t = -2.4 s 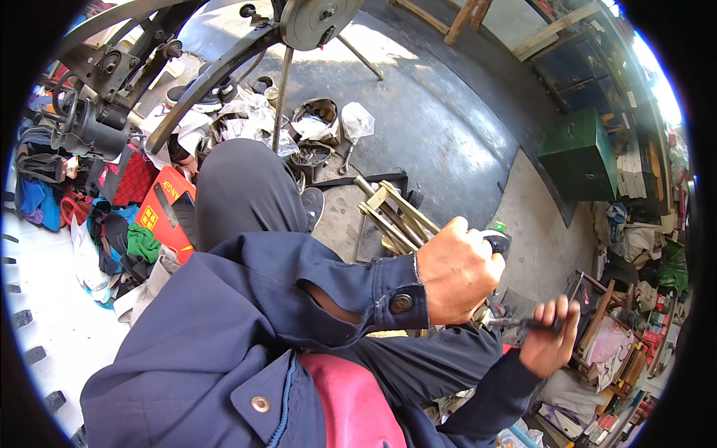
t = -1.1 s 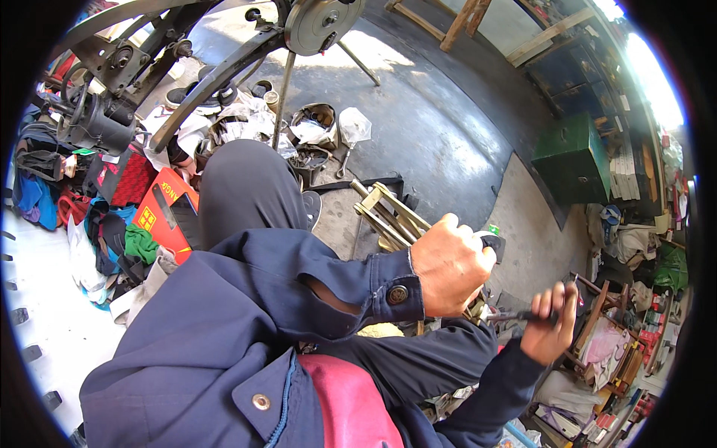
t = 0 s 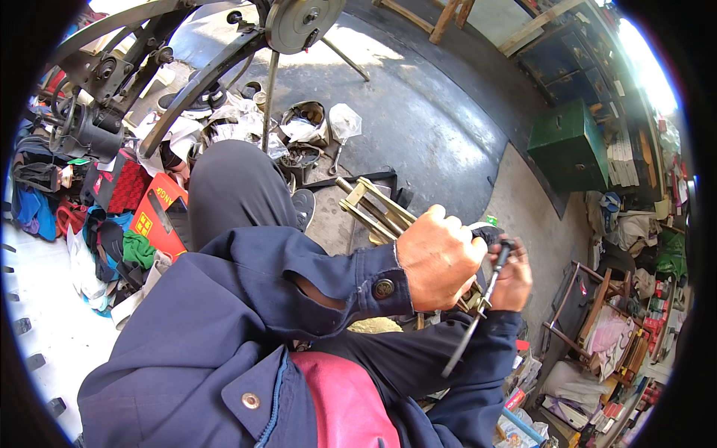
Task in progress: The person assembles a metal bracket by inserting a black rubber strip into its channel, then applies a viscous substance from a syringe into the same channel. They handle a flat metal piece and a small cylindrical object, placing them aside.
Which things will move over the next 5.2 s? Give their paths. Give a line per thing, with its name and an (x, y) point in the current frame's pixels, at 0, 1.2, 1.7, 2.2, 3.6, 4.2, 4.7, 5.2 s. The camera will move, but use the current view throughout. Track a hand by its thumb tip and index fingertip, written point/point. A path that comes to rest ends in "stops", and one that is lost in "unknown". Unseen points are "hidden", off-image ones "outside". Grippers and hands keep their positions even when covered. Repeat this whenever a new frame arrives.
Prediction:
brass-colored scissor jack: (410, 239) (409, 239) (415, 246) (413, 242) (411, 244) (414, 246) (424, 211) (422, 216)
long black-handled screwdriver: (483, 306) (483, 307) (477, 338) (483, 333) (500, 325) (489, 330) (494, 300) (472, 280)
left hand: (467, 278)/(463, 256) (464, 278)/(461, 251) (463, 292)/(462, 275) (459, 289)/(460, 260) (461, 294)/(460, 266) (443, 301)/(460, 265) (454, 262)/(463, 224) (452, 266)/(463, 228)
right hand: (512, 257)/(516, 238) (515, 248)/(502, 238) (497, 373)/(494, 357) (507, 366)/(491, 349) (536, 341)/(536, 326) (519, 349)/(513, 338) (524, 317)/(511, 306) (421, 313)/(419, 299)

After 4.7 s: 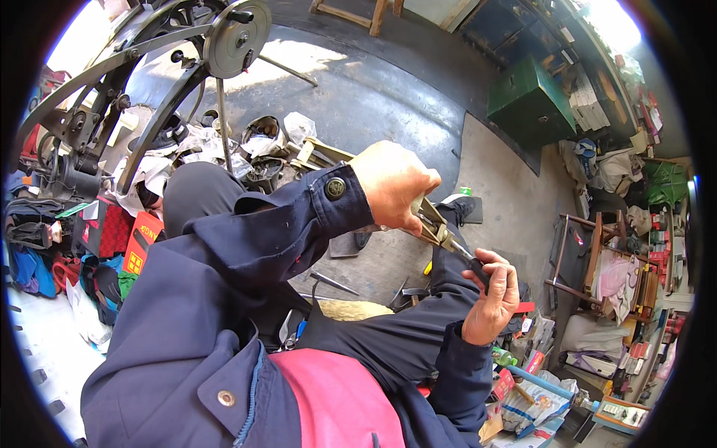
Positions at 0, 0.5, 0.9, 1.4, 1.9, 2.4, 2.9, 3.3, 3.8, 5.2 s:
long black-handled screwdriver: (468, 259) (450, 249) (458, 250) (465, 263) (456, 231) (454, 252) (478, 229) (447, 255) (460, 242) (469, 259)
left hand: (416, 230)/(416, 191) (416, 235)/(417, 195) (414, 234)/(419, 195) (415, 235)/(416, 198) (409, 216)/(406, 181) (410, 237)/(419, 201) (412, 233)/(416, 198) (411, 234)/(413, 198) (409, 228)/(414, 193) (412, 236)/(420, 201)
right hand: (503, 268)/(487, 261) (406, 292)/(403, 279) (459, 197)/(449, 188) (489, 295)/(483, 284) (427, 261)/(414, 260) (423, 260)/(400, 264) (530, 189)/(517, 180) (417, 310)/(413, 303) (420, 259)/(411, 254) (459, 208)/(442, 203)

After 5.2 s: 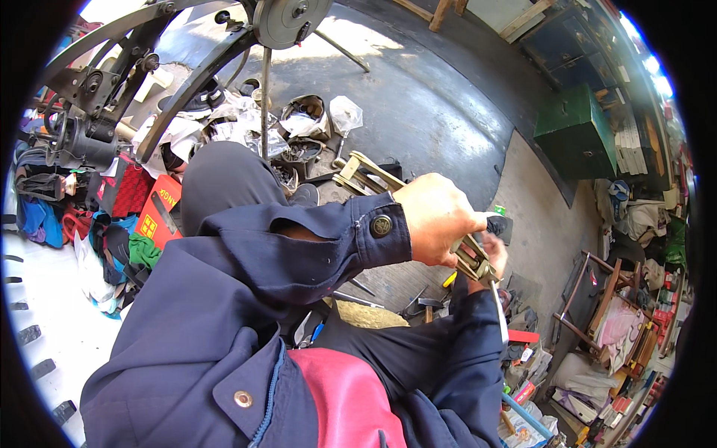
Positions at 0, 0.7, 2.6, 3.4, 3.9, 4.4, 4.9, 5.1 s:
long black-handled screwdriver: (494, 286) (482, 280) (488, 281) (483, 279) (499, 277) (500, 275) (482, 281) (478, 282)
left hand: (452, 260)/(468, 226) (450, 260)/(467, 226) (445, 260)/(460, 227) (441, 261)/(455, 226) (441, 260)/(467, 222) (436, 262)/(462, 225) (436, 261)/(451, 225) (436, 261)/(453, 227)
right hand: (495, 232)/(480, 222) (448, 333)/(461, 319) (501, 220)/(492, 206) (446, 319)/(454, 300) (475, 243)/(470, 230) (563, 237)/(552, 226) (445, 334)/(457, 311) (426, 296)/(425, 286)

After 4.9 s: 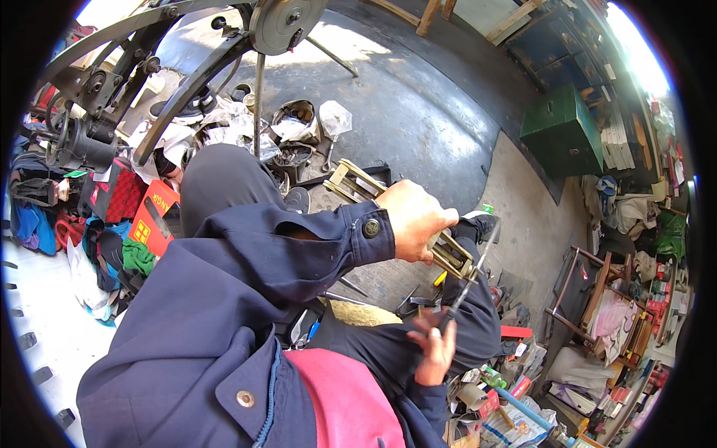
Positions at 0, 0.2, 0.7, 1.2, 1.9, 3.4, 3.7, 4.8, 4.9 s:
brass-colored scissor jack: (403, 218) (403, 217) (403, 220) (403, 221) (404, 219) (401, 223) (402, 226) (387, 215) (386, 215)
long black-handled screwdriver: (473, 277) (468, 278) (479, 275) (490, 297) (465, 287) (473, 276) (474, 277) (443, 269) (431, 280)
left hand: (426, 257)/(440, 223) (427, 258)/(442, 224) (425, 260)/(448, 223) (417, 270)/(434, 228) (417, 265)/(427, 229) (432, 290)/(457, 273) (425, 303)/(450, 289) (370, 233)/(378, 236) (372, 229)/(383, 239)
right hand: (438, 329)/(449, 306) (418, 294)/(417, 284) (505, 221)/(500, 206) (528, 304)/(523, 291) (453, 338)/(464, 314) (422, 280)/(421, 274) (421, 280)/(421, 274) (389, 284)/(388, 284) (376, 291)/(376, 291)

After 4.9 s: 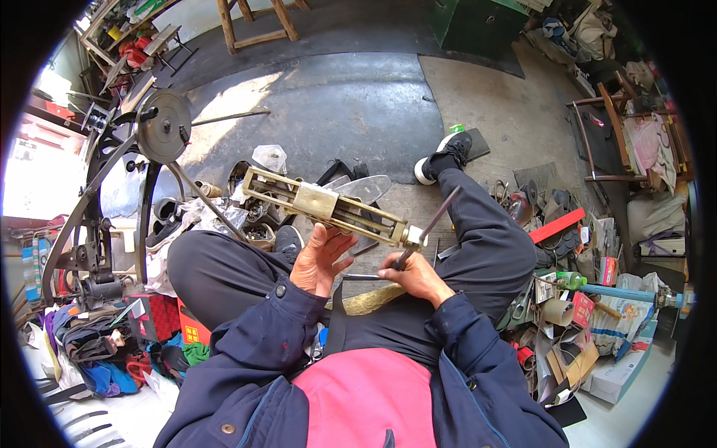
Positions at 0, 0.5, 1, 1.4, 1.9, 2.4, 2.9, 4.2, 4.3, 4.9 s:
brass-colored scissor jack: (325, 206) (325, 207) (319, 211) (295, 228) (273, 225) (255, 221) (246, 227) (211, 163) (224, 164) (275, 180)
long black-handled screwdriver: (427, 230) (422, 243) (416, 253) (400, 255) (392, 245) (370, 258) (345, 250) (485, 245) hidden hidden
left hand: (312, 226)/(345, 226) (298, 215)/(320, 202) (304, 206)/(325, 197) (284, 214)/(303, 206) (255, 213)/(277, 201) (216, 213)/(253, 185) (194, 229)/(259, 186) (204, 154)/(225, 146) (219, 151)/(237, 145) (266, 159)/(282, 160)
right hand: (381, 272)/(383, 271) (373, 281)/(374, 278) (376, 278)/(376, 272) (368, 276)/(368, 269) (352, 272)/(351, 267) (367, 272)/(369, 268) (369, 255)/(371, 250) (477, 258)/(482, 256) (478, 255)/(483, 253) (499, 248)/(502, 245)

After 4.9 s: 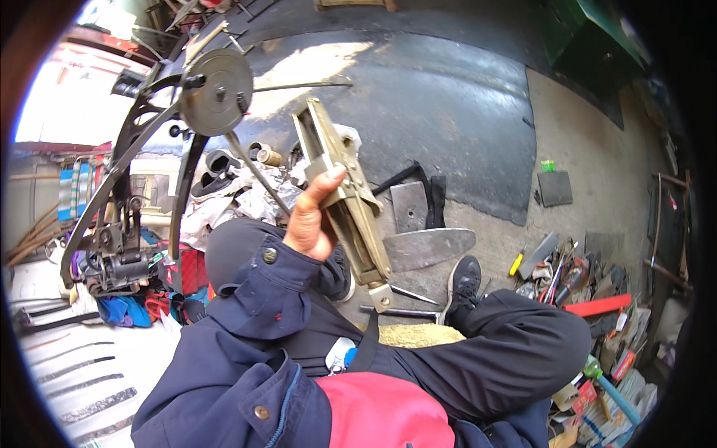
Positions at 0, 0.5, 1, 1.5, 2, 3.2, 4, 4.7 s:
brass-colored scissor jack: (342, 196) (354, 226) (365, 183) (357, 222) (342, 229) (360, 233) (363, 201) (381, 207)
left hand: (336, 170)/(356, 169) (367, 203)/(377, 205) (379, 242)/(348, 192) (369, 255)/(342, 205) (360, 236)/(349, 219) (365, 210)/(377, 215) (371, 205)/(358, 174) (375, 185)/(367, 179)
right hand: (543, 301)/(547, 298) (599, 254)/(595, 231) (482, 219)/(484, 198) (467, 224)/(468, 204) (463, 227)/(465, 212) (384, 247)/(391, 198) (380, 232)/(383, 197) (402, 220)/(387, 209)

